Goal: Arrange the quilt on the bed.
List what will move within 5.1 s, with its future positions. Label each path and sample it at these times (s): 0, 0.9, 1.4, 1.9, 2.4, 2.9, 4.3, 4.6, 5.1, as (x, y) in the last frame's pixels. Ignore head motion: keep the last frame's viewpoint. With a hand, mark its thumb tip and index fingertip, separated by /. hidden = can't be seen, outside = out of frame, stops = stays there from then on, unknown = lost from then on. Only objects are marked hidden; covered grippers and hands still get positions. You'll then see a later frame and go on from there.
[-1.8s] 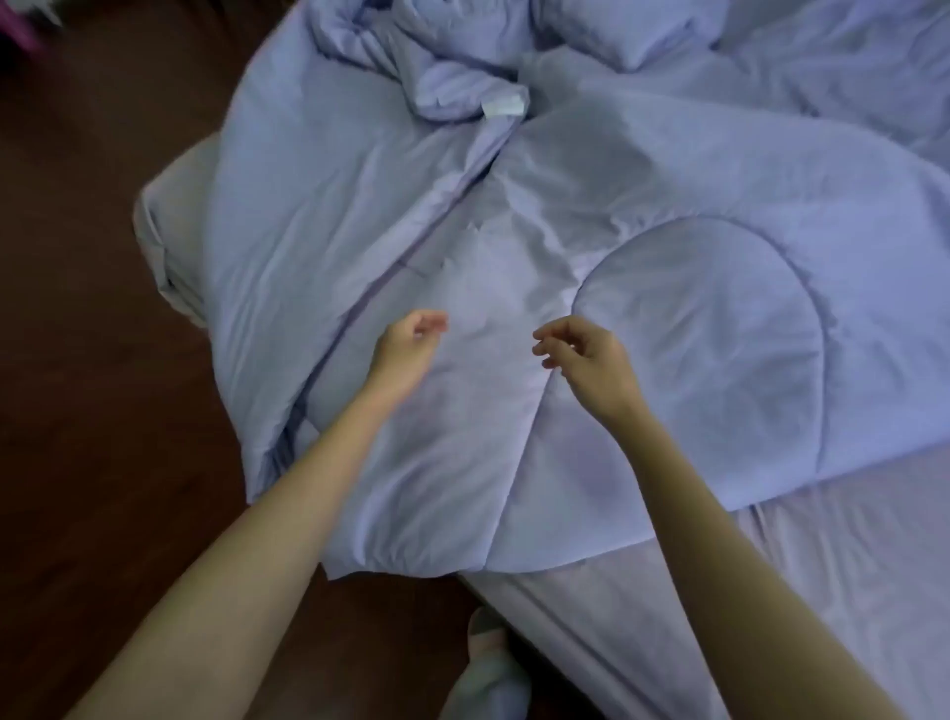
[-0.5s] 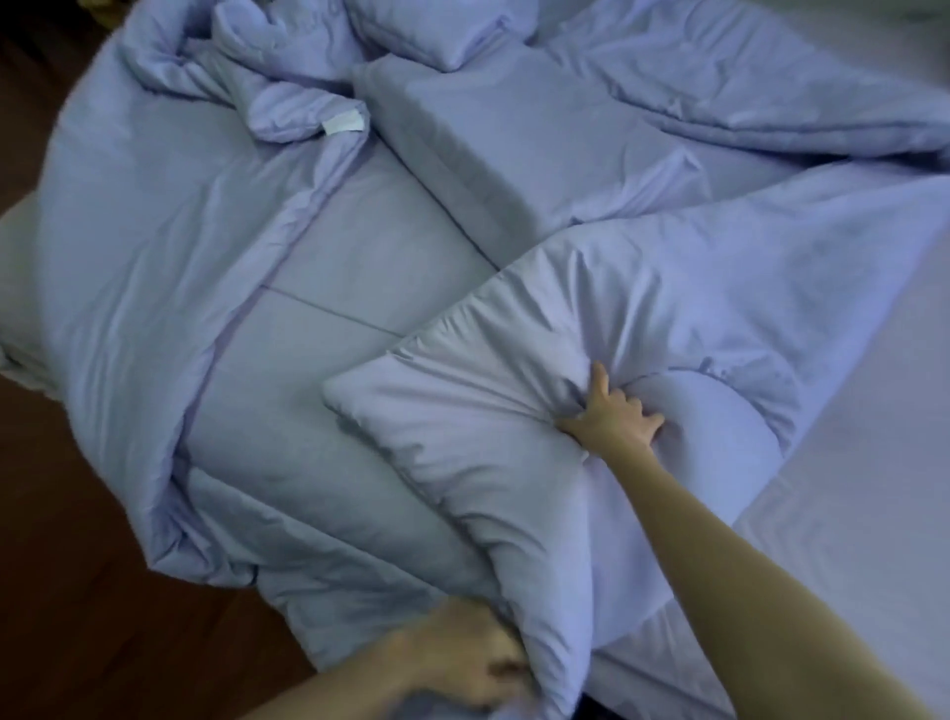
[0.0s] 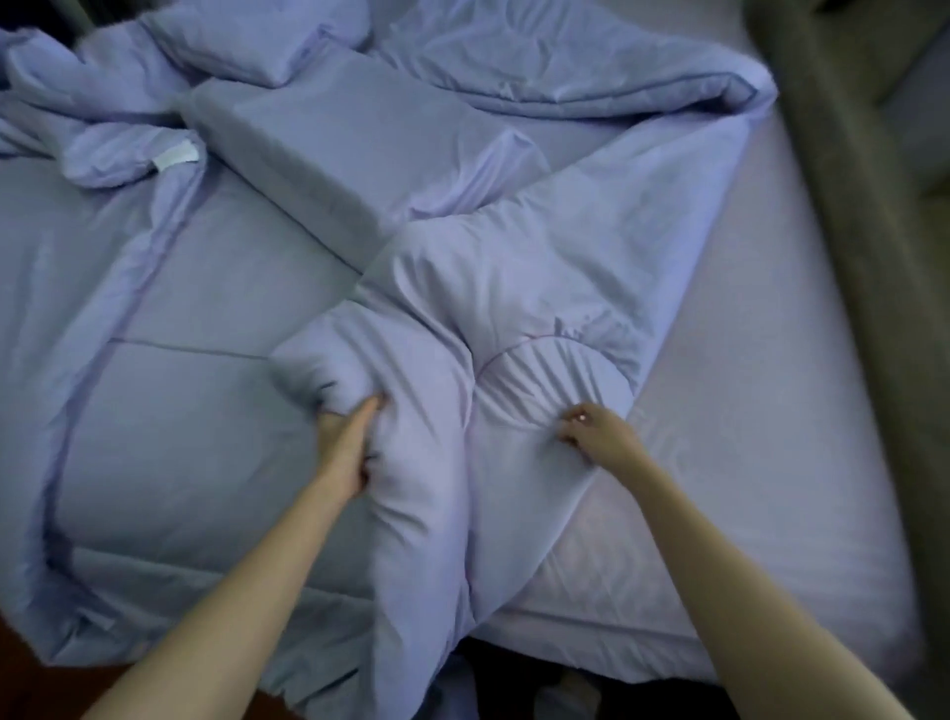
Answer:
lavender quilt: (371, 327) (596, 388) (510, 359) (414, 320) (414, 320) (414, 320) (317, 324) (301, 320) (246, 324)
left hand: (383, 397)/(362, 401) (739, 542)/(749, 518) (611, 542)/(614, 482) (521, 438)/(521, 421) outside outside (53, 357)/(77, 339) (72, 359)/(104, 324) outside
right hand: (560, 429)/(555, 426) outside (867, 614)/(897, 600) (623, 391)/(604, 378) outside/(10, 455) outside (58, 427)/(126, 400) outside outside

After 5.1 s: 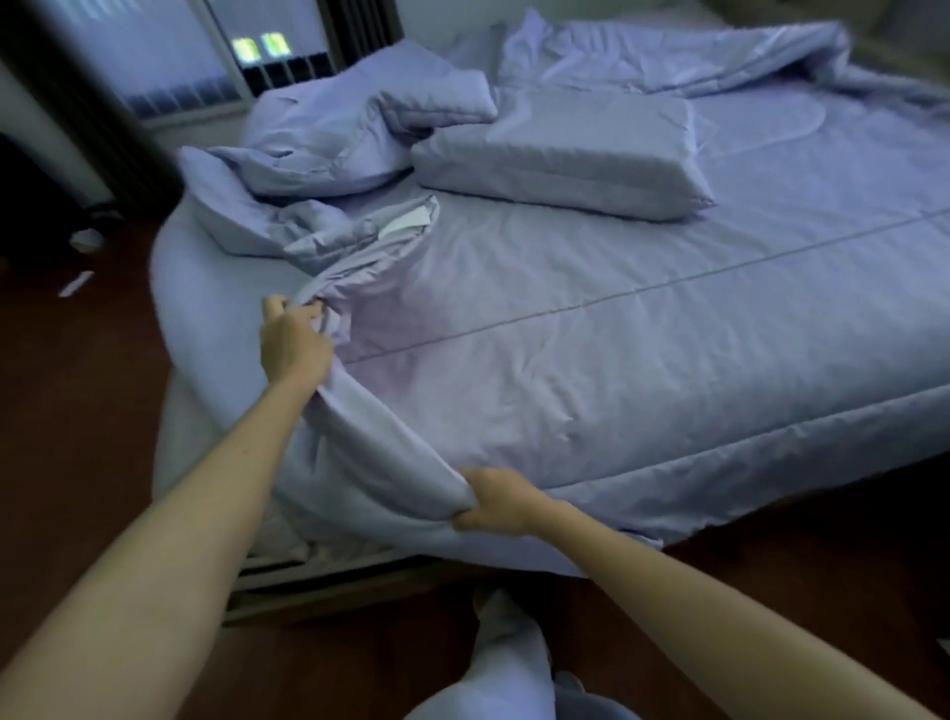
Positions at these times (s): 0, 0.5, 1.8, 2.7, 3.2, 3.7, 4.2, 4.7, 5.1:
lavender quilt: (564, 297) (492, 349) (285, 367) (415, 288) stops
left hand: (297, 334)/(296, 319) (114, 651)/(111, 644) outside (19, 475)/(42, 462) outside outside outside outside (54, 68)/(61, 68)
right hand: (446, 531)/(445, 498) (395, 566)/(401, 537) (274, 500)/(287, 490) (157, 442)/(160, 424) outside outside outside outside (122, 105)/(122, 99)

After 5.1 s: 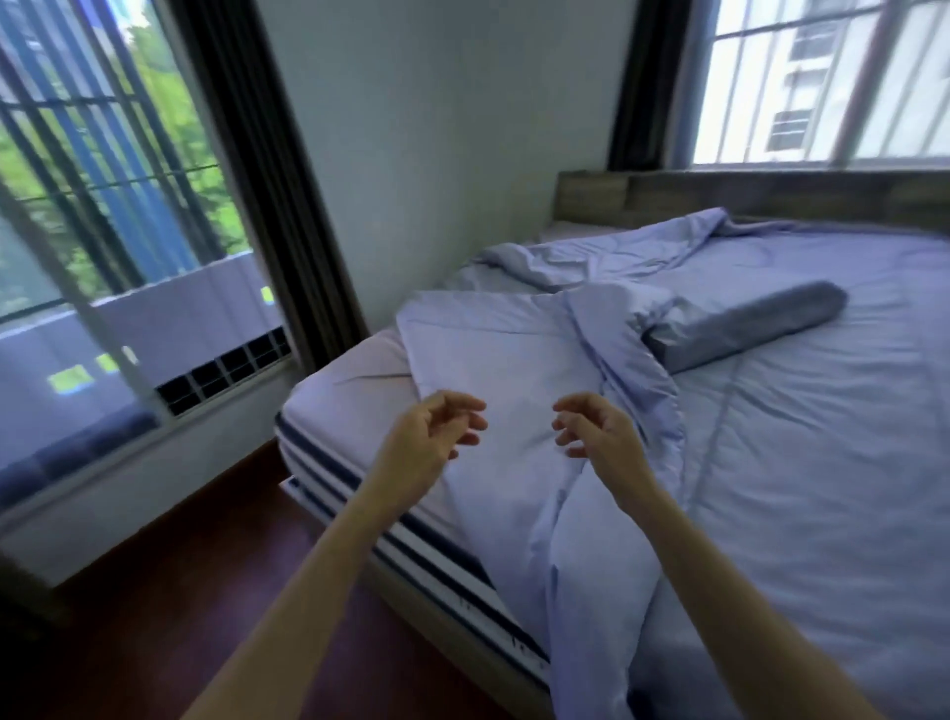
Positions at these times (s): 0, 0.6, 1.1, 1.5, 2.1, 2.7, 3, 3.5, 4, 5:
lavender quilt: (727, 430) (727, 430) (647, 415) (618, 415) (556, 433) (481, 427) (470, 417) (468, 418) (431, 319) (431, 319)
left hand: (448, 418)/(465, 412) (551, 394)/(566, 397) (586, 437)/(594, 419) (556, 417)/(576, 403) (326, 388)/(329, 378) (209, 523)/(204, 524) (284, 444)/(285, 433) (300, 436)/(305, 430) (298, 392)/(308, 392) (158, 254)/(165, 250)
right hand: (559, 420)/(549, 413) (651, 462)/(651, 461) (557, 498)/(575, 495) (452, 550)/(456, 537) (406, 573)/(416, 570) (384, 522)/(387, 522) (402, 487)/(407, 487) (385, 479)/(409, 473) (347, 406)/(355, 400) (204, 257)/(199, 255)

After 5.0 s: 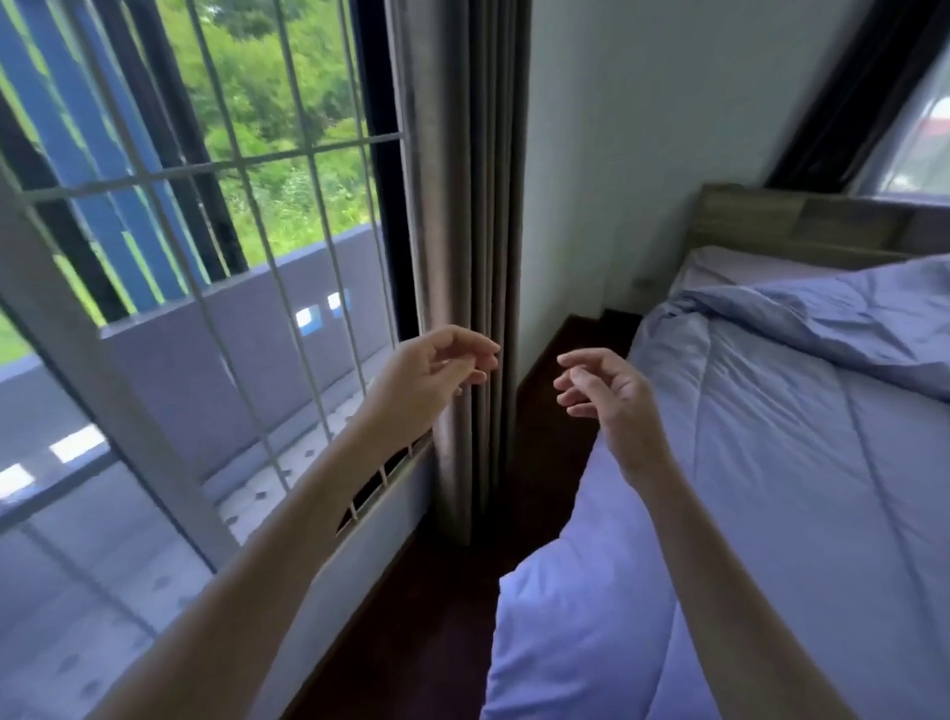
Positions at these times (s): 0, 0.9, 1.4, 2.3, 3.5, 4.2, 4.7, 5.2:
lavender quilt: (787, 475) (787, 475) (787, 475) (787, 475) (815, 351) (827, 399) (786, 287) (784, 273)
left hand: (454, 363)/(475, 356) (600, 241)/(616, 236) (672, 224)/(684, 221) (758, 270)/(768, 272) (682, 266)/(682, 262) (729, 310)/(754, 316) (717, 226)/(717, 228) (679, 238)/(676, 236)
right hand: (570, 373)/(554, 367) (665, 272)/(671, 254) (729, 274)/(748, 256) (812, 285)/(825, 279) (694, 354)/(715, 360) (684, 347)/(712, 358) (691, 321)/(713, 330) (684, 312)/(708, 319)

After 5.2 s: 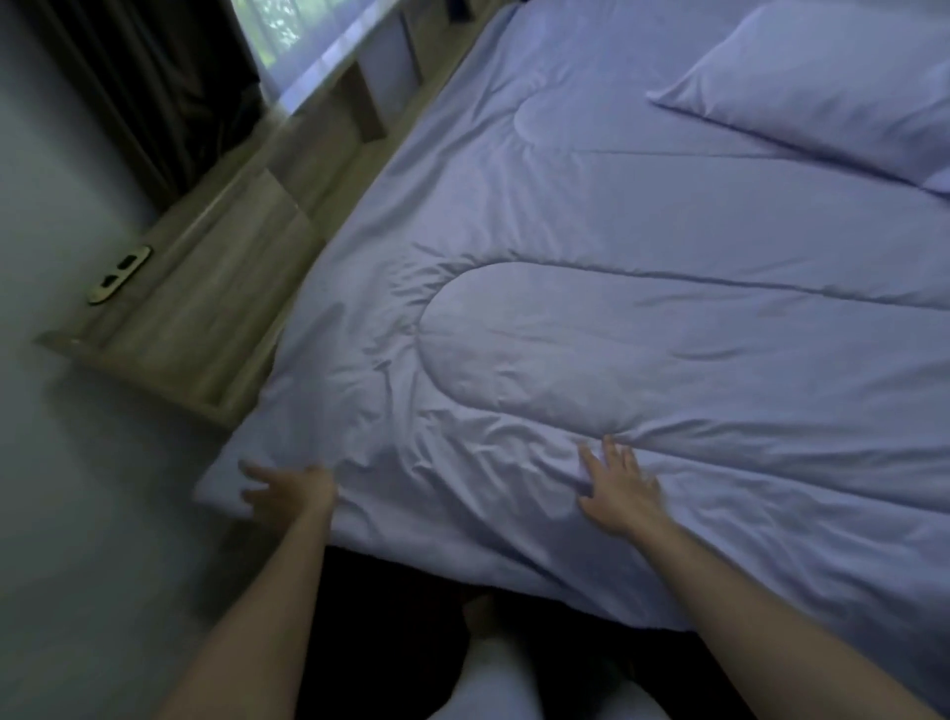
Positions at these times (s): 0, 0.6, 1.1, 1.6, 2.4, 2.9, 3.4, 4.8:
lavender quilt: (623, 297) (549, 298) (718, 366) (816, 406) stops
left hand: (309, 473)/(273, 474) (376, 256)/(365, 232) unknown
right hand: (566, 499)/(575, 451) (450, 404)/(466, 368) (450, 381)/(467, 348) (466, 363)/(481, 341) (761, 496)/(807, 506) (703, 447)/(721, 411) outside outside

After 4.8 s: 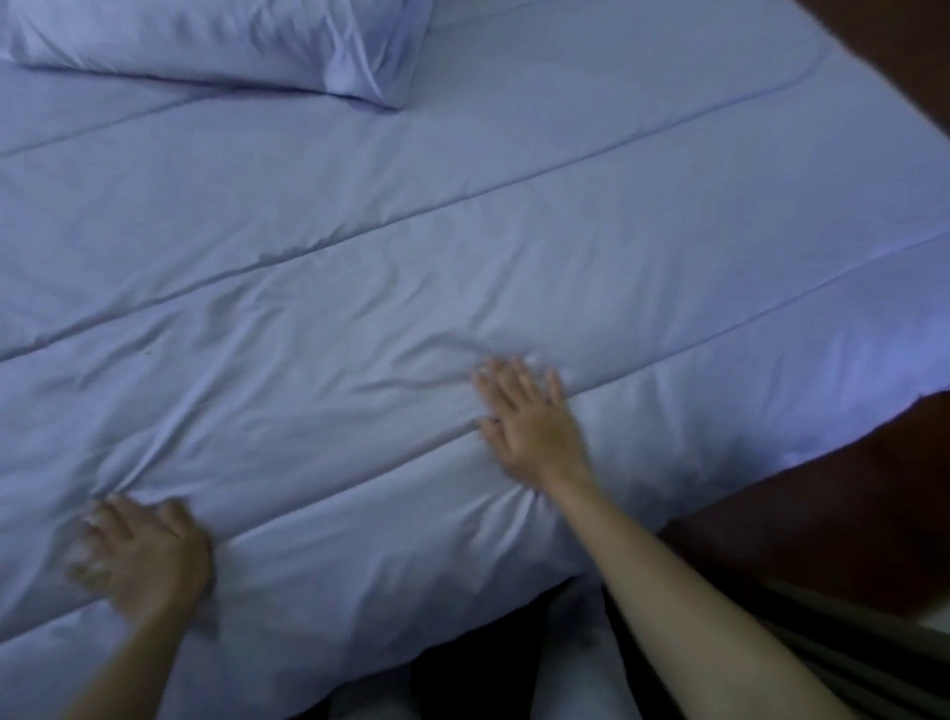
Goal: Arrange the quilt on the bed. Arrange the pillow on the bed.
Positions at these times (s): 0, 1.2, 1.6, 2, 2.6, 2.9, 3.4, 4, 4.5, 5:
left hand: (189, 506)/(138, 506) (462, 379)/(407, 379) (617, 354)/(572, 329) (667, 289)/(612, 276) (698, 258)/(651, 241) (682, 252)/(634, 233) (693, 266)/(643, 250) outside outside outside
right hand: (476, 420)/(474, 373) (639, 248)/(629, 219) (713, 317)/(720, 278) (859, 294)/(849, 254) (685, 214)/(660, 197) (699, 144)/(677, 129) (907, 160)/(913, 151) outside outside outside

